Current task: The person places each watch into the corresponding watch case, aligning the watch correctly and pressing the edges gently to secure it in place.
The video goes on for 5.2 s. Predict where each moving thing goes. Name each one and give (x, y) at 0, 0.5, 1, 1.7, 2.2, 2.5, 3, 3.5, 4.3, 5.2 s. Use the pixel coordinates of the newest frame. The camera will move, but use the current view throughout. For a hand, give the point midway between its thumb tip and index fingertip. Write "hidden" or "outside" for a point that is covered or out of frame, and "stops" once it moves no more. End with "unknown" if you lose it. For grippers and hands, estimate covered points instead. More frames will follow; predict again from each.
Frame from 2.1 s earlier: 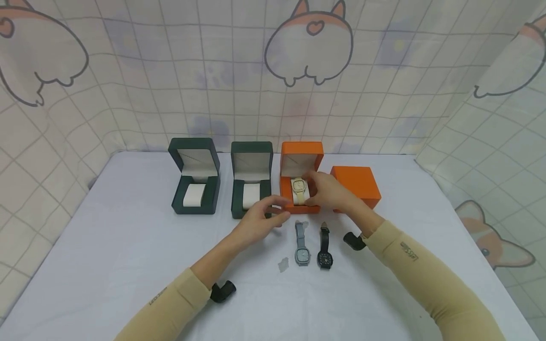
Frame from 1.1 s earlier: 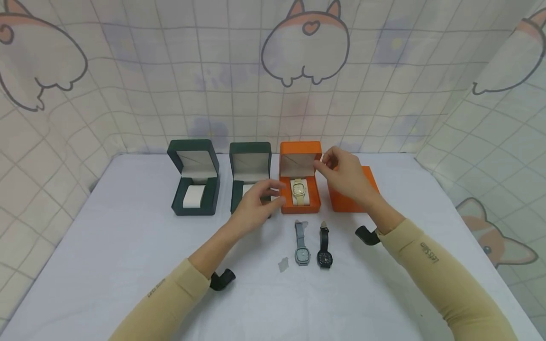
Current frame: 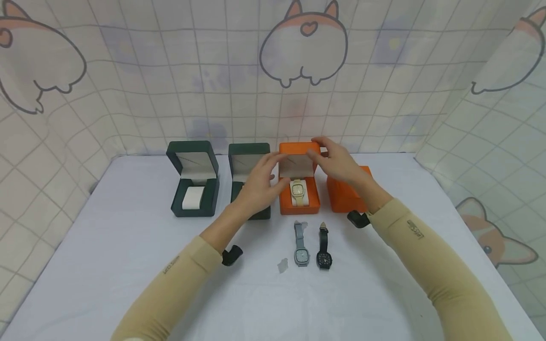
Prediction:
left hand: (287, 168) (290, 163) (292, 161) (293, 159) (292, 159) (293, 161) (293, 164) (293, 166) (295, 169) (297, 174)
right hand: (307, 147) (306, 150) (307, 153) (307, 155) (308, 158) (307, 162) (307, 165) (306, 167) (305, 169) (306, 175)

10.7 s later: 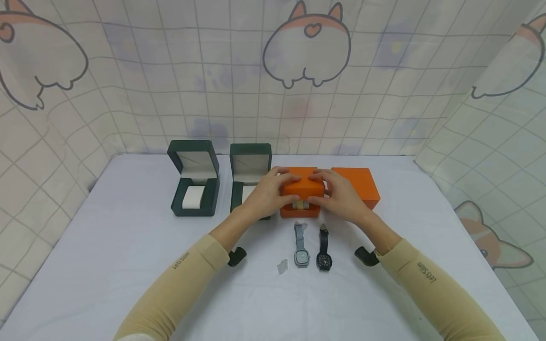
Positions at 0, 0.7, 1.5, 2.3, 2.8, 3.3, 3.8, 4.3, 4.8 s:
left hand: (298, 187) (298, 191) (297, 194) (296, 195) (291, 197) (280, 198) (267, 196) (259, 191) (255, 191)
right hand: (306, 188) (306, 191) (307, 194) (307, 196) (308, 199) (312, 206) (321, 211) (322, 215) (318, 222)

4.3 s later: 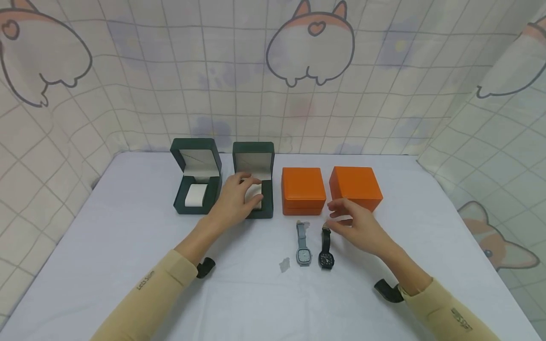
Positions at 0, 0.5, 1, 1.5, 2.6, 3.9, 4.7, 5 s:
black wristwatch: (326, 254) (326, 254) (326, 254) (326, 253) (325, 252) (324, 246) stops
right hand: (324, 214) (321, 221) (320, 226) (320, 229) (321, 236) (322, 239) stops

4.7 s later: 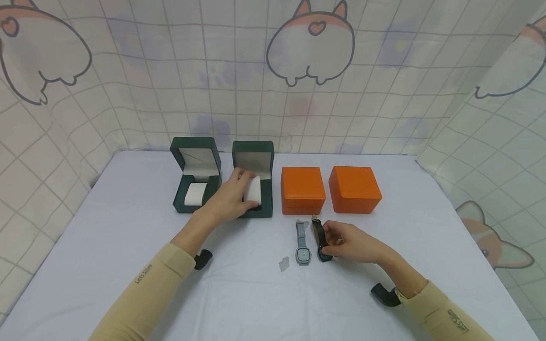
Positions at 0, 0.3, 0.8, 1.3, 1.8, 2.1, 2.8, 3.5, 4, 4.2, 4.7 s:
black wristwatch: (322, 242) (322, 242) (321, 239) (321, 235) (319, 230) (319, 227) (320, 220) (316, 217) (310, 219) (307, 219) (302, 218)
white watch cushion: (253, 190) (251, 187) (251, 186) (252, 186) (253, 186) (255, 188) (260, 195) (269, 207) (276, 214) (279, 216) (282, 216)
left hand: (258, 188) (256, 185) (255, 183) (256, 184) (254, 184) (255, 185) (260, 192) (268, 202) (274, 209) (277, 211) (280, 211)
right hand: (320, 241) (320, 241) (318, 239) (319, 235) (319, 227) (319, 225) (319, 220) (316, 217) (310, 218) (307, 218) (302, 216)

